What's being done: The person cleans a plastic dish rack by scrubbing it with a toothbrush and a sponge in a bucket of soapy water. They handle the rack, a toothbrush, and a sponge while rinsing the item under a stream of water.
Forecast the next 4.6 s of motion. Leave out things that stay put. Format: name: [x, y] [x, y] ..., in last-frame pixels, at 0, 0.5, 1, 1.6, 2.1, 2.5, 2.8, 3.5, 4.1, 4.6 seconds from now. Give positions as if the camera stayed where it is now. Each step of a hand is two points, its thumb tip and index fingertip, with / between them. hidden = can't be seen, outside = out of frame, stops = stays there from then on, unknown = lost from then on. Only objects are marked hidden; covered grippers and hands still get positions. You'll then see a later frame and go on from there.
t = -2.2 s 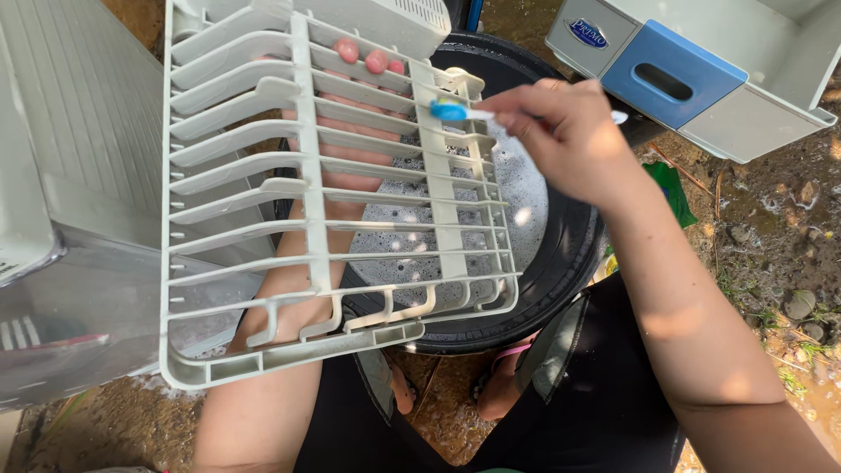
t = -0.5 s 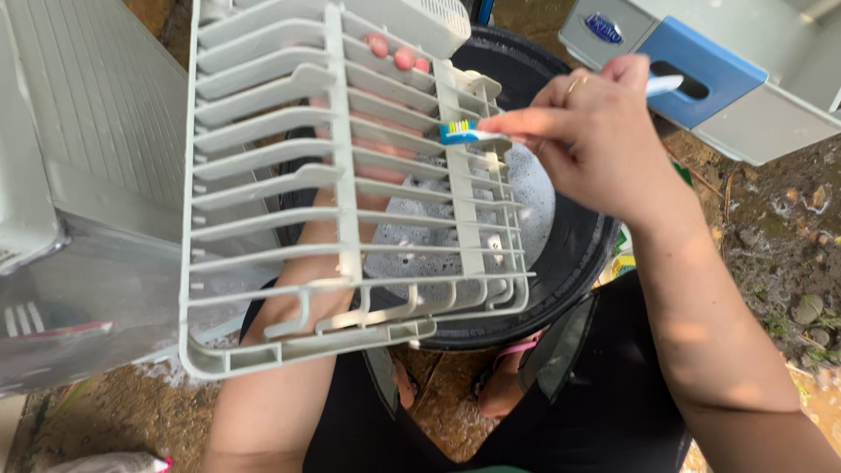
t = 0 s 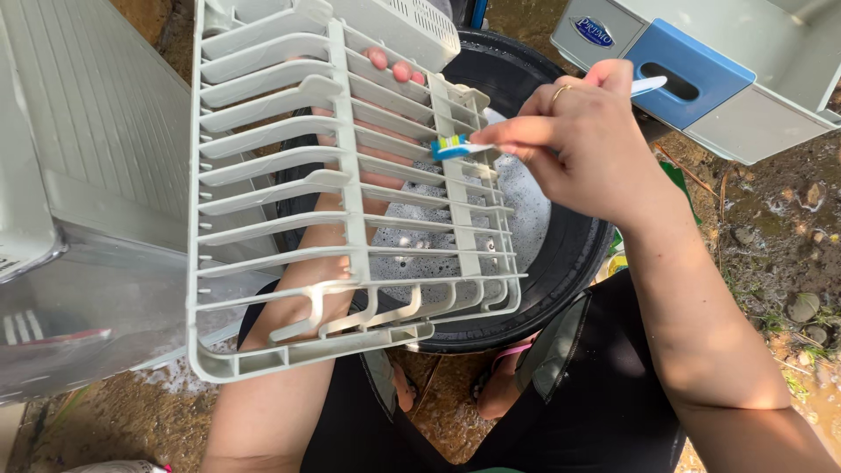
white plastic dish rack: [357, 181] [353, 175] [350, 174] [355, 173] [354, 177] [349, 178] [344, 178] [332, 173] [327, 174] [321, 171]
blue and white toothbrush: [549, 117] [539, 106] [513, 105] [507, 106] [500, 105] [504, 101] [555, 77] [535, 95] [524, 101] [516, 103]
left hand: [313, 73]/[376, 72] [311, 67]/[375, 69] [297, 67]/[376, 77] [308, 74]/[378, 81] [304, 71]/[383, 83] [305, 77]/[381, 87] [299, 77]/[373, 82] [291, 68]/[357, 81] [295, 77]/[355, 78] [287, 74]/[347, 76]
right hand: [507, 145]/[482, 148] [505, 122]/[495, 126] [477, 129]/[469, 124] [477, 127]/[469, 122] [464, 117]/[458, 115] [470, 116]/[466, 113] [512, 85]/[506, 86] [503, 108]/[497, 109] [486, 117]/[482, 117] [485, 117]/[482, 117]

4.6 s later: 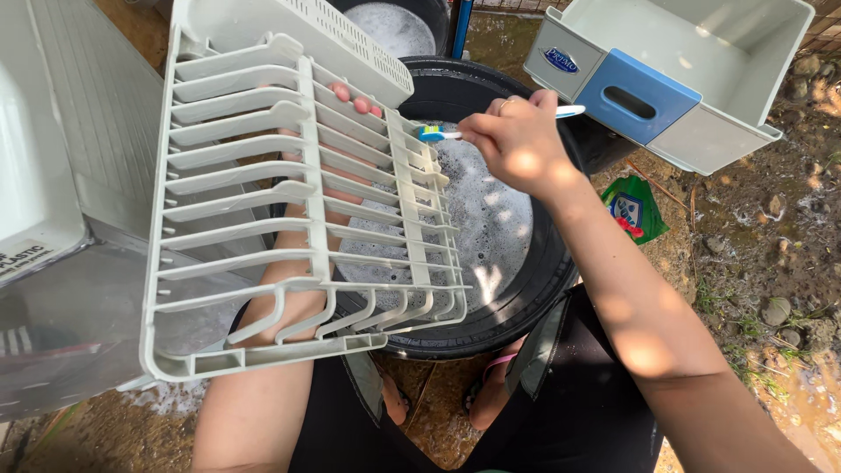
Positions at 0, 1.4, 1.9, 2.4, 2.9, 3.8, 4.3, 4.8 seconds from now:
white plastic dish rack: [314, 188] [339, 196] [332, 199] [326, 199] [331, 201] [334, 203] [316, 186] [324, 182]
blue and white toothbrush: [499, 122] [493, 112] [497, 115] [497, 117] [513, 115] [508, 130] [509, 134] [458, 169]
left hand: [281, 98]/[338, 99] [298, 112]/[350, 109] [290, 119]/[344, 113] [293, 106]/[342, 110] [301, 107]/[348, 111] [303, 147]/[359, 125] [290, 118]/[339, 103] [297, 119]/[349, 103]
right hand: [471, 135]/[468, 136] [478, 104]/[464, 83] [478, 103]/[463, 88] [478, 106]/[462, 89] [492, 98]/[479, 76] [475, 136]/[474, 135] [482, 132]/[476, 128] [450, 180]/[395, 170]

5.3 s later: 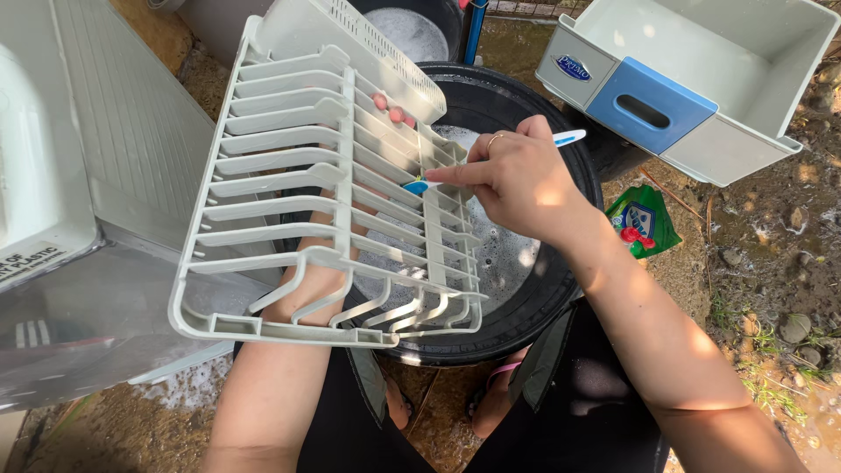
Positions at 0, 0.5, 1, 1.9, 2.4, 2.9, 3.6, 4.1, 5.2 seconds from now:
white plastic dish rack: [350, 187] [349, 186] [345, 188] [358, 190] [361, 187] [365, 193] [365, 193] [370, 194] [355, 189]
blue and white toothbrush: [494, 162] [507, 152] [496, 158] [512, 147] [545, 123] [519, 131] [509, 139] [509, 138] [508, 151]
left hand: [321, 116]/[370, 101] [320, 115]/[373, 102] [318, 118]/[373, 103] [342, 128]/[397, 114] [348, 130]/[402, 122] [356, 135]/[402, 124] [359, 128]/[406, 125] [357, 130]/[404, 124] [341, 120]/[390, 115]
right hand: [473, 177]/[429, 176] [494, 169]/[457, 166] [476, 176]/[436, 177] [489, 159]/[459, 159] [512, 144]/[485, 141] [488, 148]/[465, 143] [479, 156]/[447, 154] [470, 156]/[444, 151] [477, 170]/[452, 166]

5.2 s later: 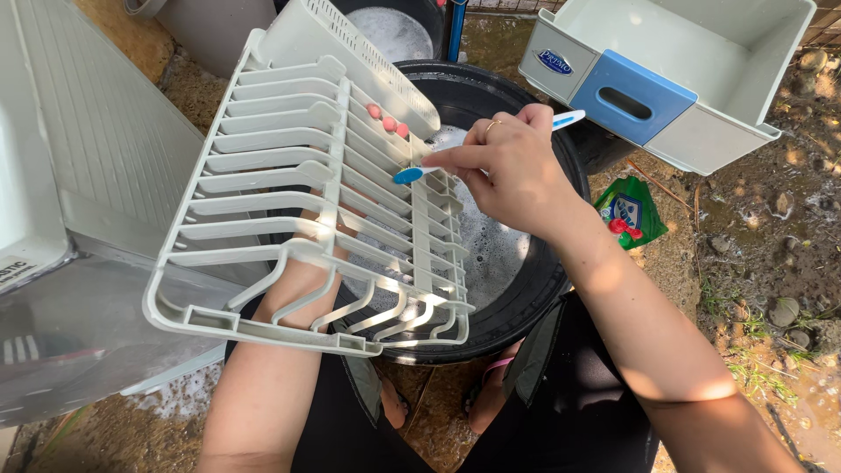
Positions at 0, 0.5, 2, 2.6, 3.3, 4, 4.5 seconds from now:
white plastic dish rack: [336, 192] [339, 193] [340, 198] [335, 193] [339, 195] [315, 195] [316, 196]
blue and white toothbrush: [489, 147] [478, 144] [487, 155] [473, 169] [487, 159] [516, 139] [471, 156]
left hand: [318, 123]/[369, 116] [323, 115]/[371, 116] [329, 127]/[374, 116] [340, 121]/[382, 122] [336, 128]/[381, 125] [297, 122]/[347, 109] [307, 125]/[352, 113]
right hand: [459, 167]/[434, 165] [441, 168]/[413, 166] [451, 189]/[431, 194] [433, 199]/[420, 199] [453, 182]/[437, 183] [481, 161]/[469, 153] [453, 181]/[438, 167]

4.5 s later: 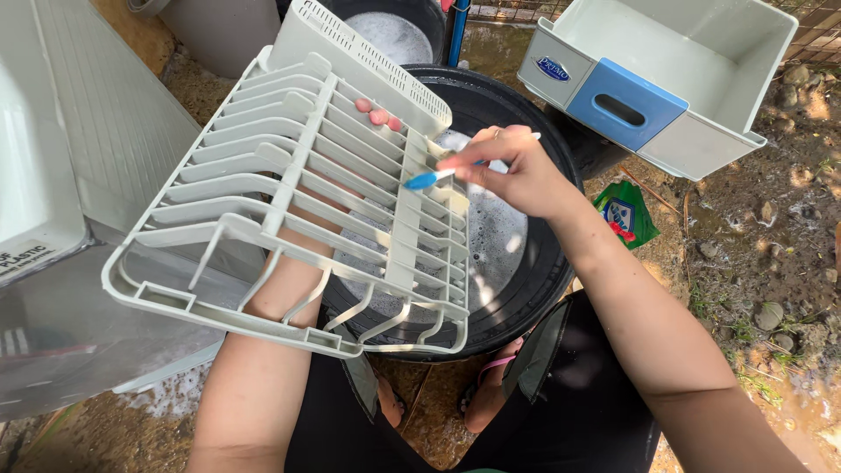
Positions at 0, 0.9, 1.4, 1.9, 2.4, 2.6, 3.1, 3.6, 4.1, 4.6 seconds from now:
blue and white toothbrush: [474, 159] [512, 143] [523, 134] [544, 126] [512, 138] [502, 143] [506, 137] [499, 138] [541, 118] [555, 113]
left hand: [315, 124]/[359, 114] [311, 127]/[355, 113] [325, 131]/[365, 113] [316, 132]/[366, 116] [323, 139]/[370, 119] [325, 116]/[373, 113] [318, 127]/[368, 112] [309, 119]/[359, 110] [310, 118]/[352, 106] [295, 120]/[341, 105]
right hand: [456, 183]/[442, 169] [480, 150]/[476, 142] [482, 152]/[475, 149] [507, 136]/[496, 136] [479, 158]/[469, 159] [464, 165]/[452, 164] [475, 159]/[463, 156] [465, 161]/[449, 157] [507, 122]/[503, 118] [511, 121]/[506, 112]

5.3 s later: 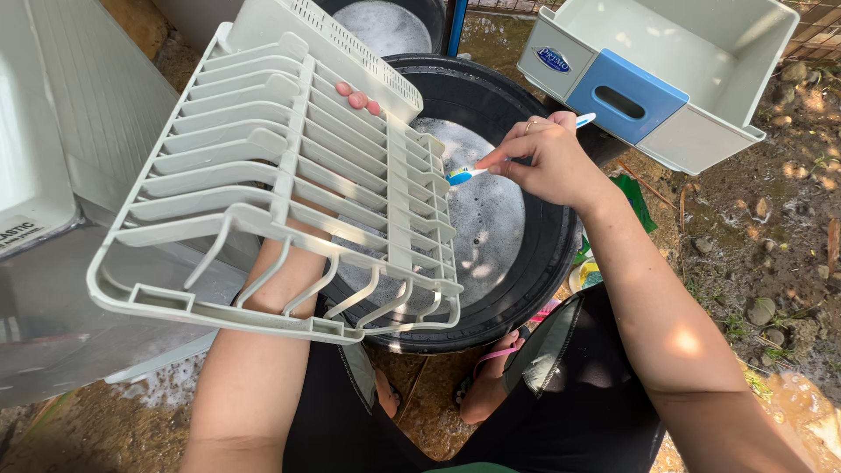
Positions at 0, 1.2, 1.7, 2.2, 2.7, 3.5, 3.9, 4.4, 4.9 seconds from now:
white plastic dish rack: [305, 177] [317, 185] [322, 190] [331, 193] [326, 188] [314, 182] [350, 150] [445, 149] [510, 166]
blue and white toothbrush: [520, 148] [476, 167] [489, 155] [498, 153] [543, 145] [545, 137] [767, 128] [573, 304] [568, 302]
left hand: [282, 102]/[331, 87] [332, 96]/[375, 93] [328, 110]/[372, 104] [355, 104]/[401, 93] [343, 99]/[393, 86] [301, 94]/[347, 86] [334, 80]/[376, 81] [439, 71]/[469, 84] [508, 95]/[536, 107]
right hand: [496, 172]/[482, 167] [451, 192]/[403, 182] [470, 179]/[422, 178] [472, 168]/[445, 156] [499, 152]/[477, 145] [515, 138]/[502, 117] [763, 129]/[753, 112] [583, 297]/[576, 294] [577, 289]/[575, 296]

